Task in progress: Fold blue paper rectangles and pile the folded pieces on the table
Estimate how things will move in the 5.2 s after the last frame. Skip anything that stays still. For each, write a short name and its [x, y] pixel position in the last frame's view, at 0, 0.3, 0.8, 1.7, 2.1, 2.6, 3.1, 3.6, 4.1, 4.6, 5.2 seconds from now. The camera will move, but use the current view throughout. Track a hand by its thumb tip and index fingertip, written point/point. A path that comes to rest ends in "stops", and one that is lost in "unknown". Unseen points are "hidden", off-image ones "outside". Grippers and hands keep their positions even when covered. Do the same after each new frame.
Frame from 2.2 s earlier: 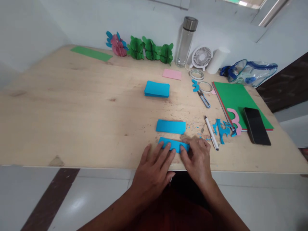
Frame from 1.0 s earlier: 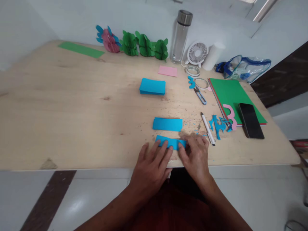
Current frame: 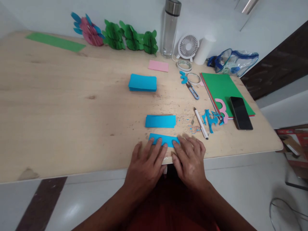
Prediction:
right hand: [175, 155]/[172, 144] [172, 157]/[169, 146] [178, 160]/[176, 148] [183, 148]/[181, 142] [182, 145]/[181, 143] [182, 143]/[179, 138] [180, 143]/[179, 145] [180, 142]/[178, 144] [179, 142]/[176, 137] [179, 141]/[176, 138] [176, 159]/[173, 148]

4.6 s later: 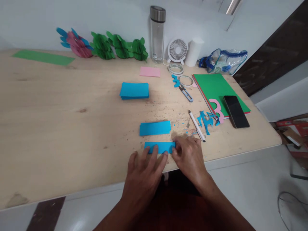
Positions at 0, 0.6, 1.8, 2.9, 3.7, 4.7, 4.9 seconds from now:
blue paper rectangle: [160, 148] [161, 147] [162, 149] [157, 129] [154, 126] stops
left hand: [162, 169]/[167, 154] [161, 169]/[167, 154] [143, 175]/[145, 155] [145, 139]/[146, 137] [133, 105]/[136, 102] [137, 94]/[135, 89] [136, 94]/[134, 89]
right hand: [176, 147]/[173, 144] [174, 166]/[170, 155] [173, 167]/[169, 156] [166, 134]/[165, 135] [164, 136]/[160, 134] [161, 150]/[155, 148] [160, 151]/[155, 149]

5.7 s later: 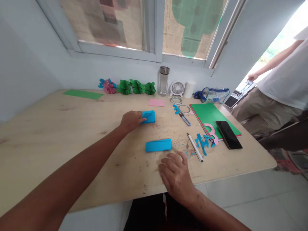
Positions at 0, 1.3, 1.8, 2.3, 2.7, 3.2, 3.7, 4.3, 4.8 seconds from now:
blue paper rectangle: hidden [145, 115] [139, 105] [152, 169] [164, 173] [166, 180] [166, 176] [166, 172] [163, 172]
right hand: [162, 171]/[159, 170] [160, 165]/[156, 164] [162, 166]/[158, 164] [174, 179]/[168, 166] [174, 181]/[170, 184] [179, 186]/[172, 183] [176, 179]/[175, 181] [176, 174]/[174, 170] [176, 173]/[171, 172]

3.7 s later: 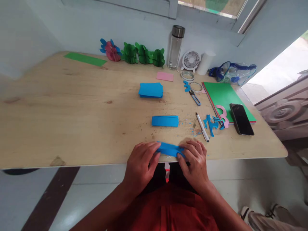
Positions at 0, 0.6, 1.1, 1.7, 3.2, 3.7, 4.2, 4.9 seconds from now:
left hand: [158, 155]/[162, 148] [171, 170]/[174, 153] [170, 169]/[173, 152] [170, 169]/[173, 152] [167, 165]/[171, 150] [166, 164]/[171, 150] stops
right hand: [180, 154]/[178, 155] [179, 149]/[178, 146] [180, 149]/[175, 147] [178, 151]/[175, 145] [176, 153]/[172, 144] stops

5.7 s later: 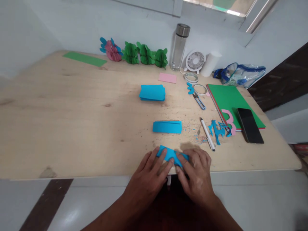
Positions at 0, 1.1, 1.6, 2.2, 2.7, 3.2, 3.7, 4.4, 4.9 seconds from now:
blue paper rectangle: [172, 156] [173, 157] [173, 158] [171, 156] [171, 154] [169, 129] [165, 129] [165, 127] [167, 128]
left hand: [167, 177]/[173, 162] [166, 176]/[173, 162] [151, 176]/[156, 156] [161, 162]/[165, 161] [162, 157]/[162, 156] [160, 143]/[164, 140] [159, 134]/[159, 134] [153, 104]/[156, 102] [153, 101]/[152, 94]
right hand: [179, 167]/[176, 156] [183, 180]/[179, 167] [186, 179]/[180, 169] [181, 164]/[176, 158] [173, 164]/[171, 157] [177, 139]/[173, 139] [170, 136]/[168, 130] [168, 132]/[166, 125] [174, 136]/[170, 127]

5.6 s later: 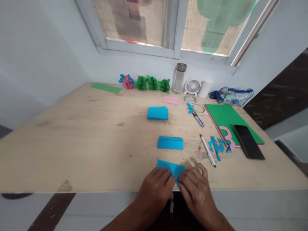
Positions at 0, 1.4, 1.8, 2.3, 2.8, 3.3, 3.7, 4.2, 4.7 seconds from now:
left hand: [173, 181]/[174, 185] [173, 198]/[172, 177] [172, 198]/[171, 176] [172, 199]/[171, 176] [172, 200]/[174, 178] [172, 199]/[174, 177] [172, 199]/[174, 176] [171, 198]/[174, 176] [170, 196]/[171, 174]
right hand: [183, 182]/[177, 181] [181, 172]/[177, 165] [181, 173]/[177, 162] [181, 172]/[177, 162] stops

